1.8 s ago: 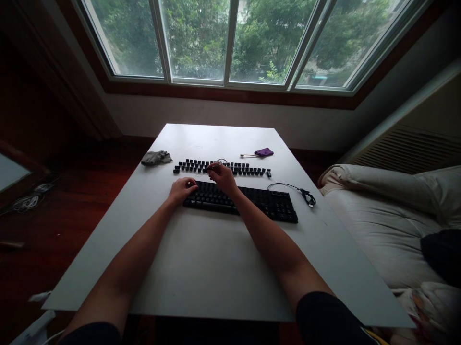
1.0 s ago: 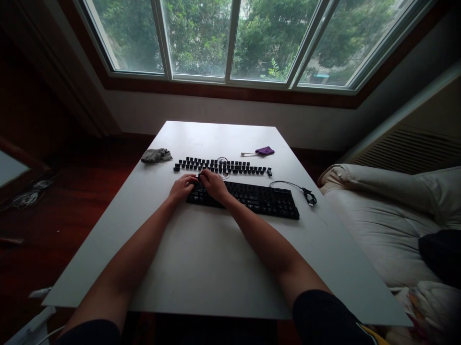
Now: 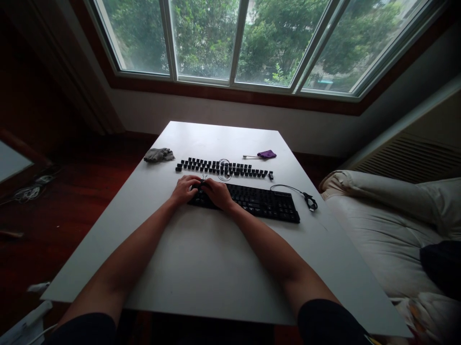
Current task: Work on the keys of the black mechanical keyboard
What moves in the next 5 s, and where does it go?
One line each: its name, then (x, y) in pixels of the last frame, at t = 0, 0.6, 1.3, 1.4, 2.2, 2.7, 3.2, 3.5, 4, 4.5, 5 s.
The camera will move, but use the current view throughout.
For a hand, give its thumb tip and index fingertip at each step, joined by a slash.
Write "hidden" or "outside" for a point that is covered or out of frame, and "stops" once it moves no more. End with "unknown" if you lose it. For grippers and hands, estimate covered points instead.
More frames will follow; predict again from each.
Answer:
wire keycap puller: (204, 180) (210, 178) (209, 178) (209, 178) (213, 176) stops
black keycap: hidden hidden hidden hidden hidden (194, 191) (183, 177) (184, 178) (186, 179) (186, 178) (184, 175)
left hand: (196, 189)/(201, 185) (202, 189)/(204, 185) (203, 189)/(204, 185) (203, 189)/(204, 186) (198, 182)/(199, 183) (195, 196)/(198, 193) (188, 181)/(186, 180) (187, 182)/(187, 178) (186, 182)/(189, 178) stops
right hand: (203, 187)/(203, 186) (209, 181)/(210, 180) (208, 182)/(208, 182) (208, 182)/(209, 182) (211, 178)/(213, 180) stops

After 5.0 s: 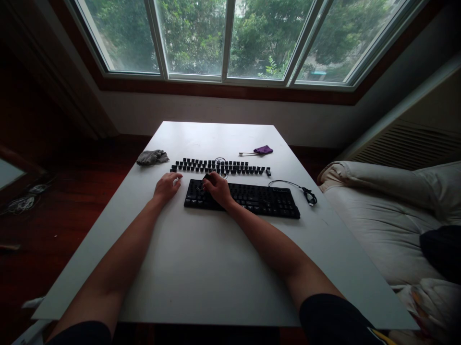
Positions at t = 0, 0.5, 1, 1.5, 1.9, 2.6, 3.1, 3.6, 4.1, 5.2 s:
wire keycap puller: (207, 177) (207, 177) (207, 177) (207, 177) (207, 177) (204, 178) (204, 177) (197, 182) (206, 177) (206, 177)
left hand: (179, 181)/(183, 178) (178, 181)/(182, 179) (179, 182)/(182, 179) (180, 182)/(183, 179) (181, 182)/(183, 179) (191, 189)/(195, 184) (191, 189)/(195, 184) (191, 189)/(195, 184) (191, 189)/(194, 184) (200, 189)/(202, 182)
right hand: (205, 180)/(207, 182) (205, 180)/(207, 182) (205, 180)/(207, 182) (204, 180)/(207, 182) (205, 180)/(207, 182) (204, 181)/(206, 184) (204, 180)/(205, 183) (199, 189)/(200, 191) (206, 179)/(206, 181) (206, 178)/(207, 181)

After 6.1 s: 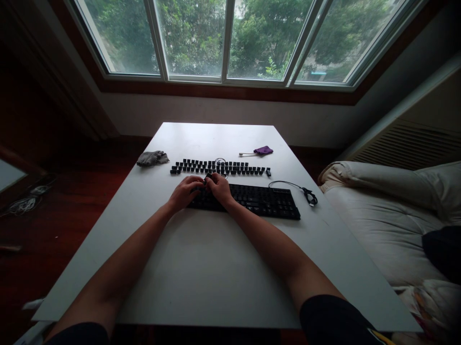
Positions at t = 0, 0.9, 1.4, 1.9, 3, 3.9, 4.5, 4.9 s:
black keycap: (203, 183) (179, 172) (179, 165) stops
left hand: (199, 191)/(205, 187) (182, 176)/(183, 174) (183, 174)/(184, 170) (181, 174)/(183, 170) (193, 184)/(200, 182) (193, 181)/(198, 180) (205, 186)/(209, 177) (205, 187)/(209, 176)
right hand: (207, 178)/(208, 181) (207, 179)/(210, 183) (207, 179)/(209, 183) (208, 177)/(209, 181) (205, 189)/(205, 189) (212, 177)/(213, 178) stops

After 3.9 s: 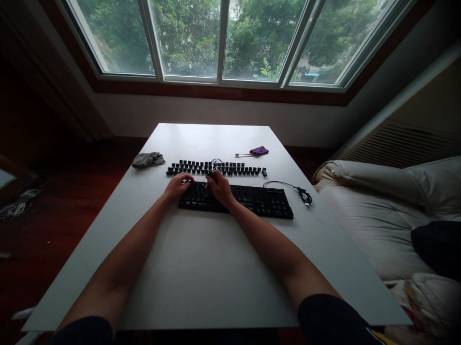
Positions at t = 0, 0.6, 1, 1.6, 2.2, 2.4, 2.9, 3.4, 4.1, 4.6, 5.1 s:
black keycap: (205, 185) (203, 183) (203, 183) (204, 183) (182, 173) stops
left hand: (190, 182)/(195, 181) (202, 187)/(205, 178) (202, 189)/(205, 178) (202, 188)/(206, 184) (184, 177)/(186, 173) (183, 177)/(185, 175) (182, 178)/(185, 173) (182, 178)/(185, 171) stops

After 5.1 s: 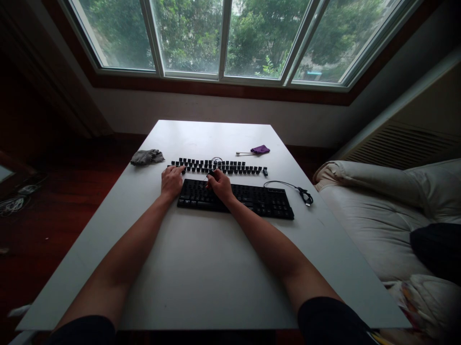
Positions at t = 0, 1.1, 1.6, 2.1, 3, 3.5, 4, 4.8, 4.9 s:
wire keycap puller: (211, 172) (217, 182) (215, 183) (206, 186) (211, 183) (212, 181) (212, 183) (216, 179) (217, 179)
left hand: (181, 177)/(186, 167) (194, 195)/(197, 192) (201, 204)/(203, 197) (205, 208)/(203, 195) (206, 196)/(204, 190) (205, 195)/(205, 191) (204, 197)/(204, 192) (208, 191)/(208, 186) (208, 190)/(208, 184)
right hand: (208, 176)/(211, 178) (215, 184)/(214, 184) (213, 189)/(211, 186) (208, 191)/(205, 190) (210, 187)/(210, 185) (210, 187)/(211, 186) (210, 188)/(212, 187) (215, 182)/(217, 182) (215, 181)/(218, 182)

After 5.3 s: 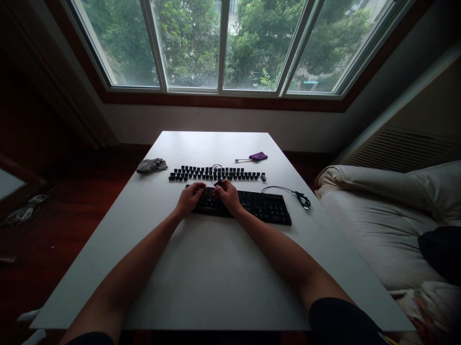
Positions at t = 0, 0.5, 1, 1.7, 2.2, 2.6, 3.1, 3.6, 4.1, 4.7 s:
wire keycap puller: (218, 184) (214, 188) (214, 189) (214, 188) (215, 188) (214, 188) (214, 189) (220, 184) (215, 188) (212, 192)
black keycap: (202, 189) (189, 182) (190, 176) (189, 176) hidden hidden hidden hidden hidden hidden
left hand: (203, 190)/(206, 186) (192, 182)/(193, 179) (195, 179)/(194, 179) (192, 179)/(191, 177) (189, 186)/(190, 181) (190, 187)/(190, 180) (189, 185)/(188, 179) (191, 188)/(193, 183) stops
right hand: (216, 185)/(219, 187) (212, 191)/(213, 191) (212, 193)/(213, 192) (212, 193)/(213, 192) (212, 193)/(213, 192) (212, 193)/(213, 193) (212, 193)/(213, 193) (218, 186)/(220, 188) (213, 193)/(213, 193) (210, 199)/(209, 198)

